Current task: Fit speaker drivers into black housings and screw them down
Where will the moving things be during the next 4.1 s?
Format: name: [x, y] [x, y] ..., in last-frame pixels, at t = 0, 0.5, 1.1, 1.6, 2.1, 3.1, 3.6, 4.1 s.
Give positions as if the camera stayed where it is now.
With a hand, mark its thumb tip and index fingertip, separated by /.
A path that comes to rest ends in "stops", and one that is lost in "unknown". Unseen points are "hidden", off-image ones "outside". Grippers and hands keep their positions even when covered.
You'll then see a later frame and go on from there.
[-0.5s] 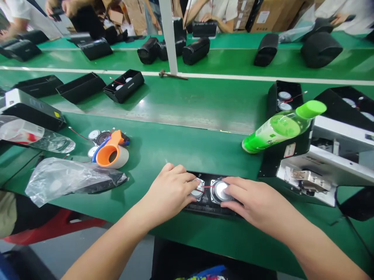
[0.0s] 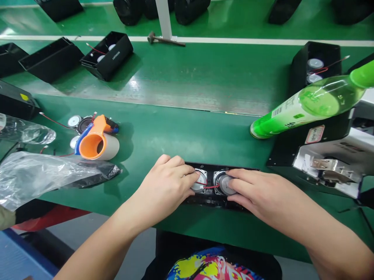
round silver speaker driver: [224, 183] [222, 183] [220, 183] [221, 183] [222, 183] [231, 188] stops
black rectangular speaker housing: [210, 187] [210, 187] [210, 187] [210, 187] [210, 187] [219, 192] [262, 206] [245, 201]
black electric screwdriver: [367, 196] [367, 196] [367, 196] [367, 196] [367, 196] [367, 196] [367, 196] outside
left hand: [193, 189]/[197, 177] [194, 189]/[197, 177] [192, 187]/[197, 177] [192, 186]/[197, 177] [193, 187]/[197, 178] [189, 205]/[206, 163] [240, 210]/[261, 188] [251, 209]/[265, 195]
right hand: [231, 192]/[227, 186] [229, 196]/[228, 189] [229, 194]/[229, 189] [229, 193]/[229, 189] [229, 194]/[224, 186] [249, 213]/[249, 210] [364, 240]/outside outside

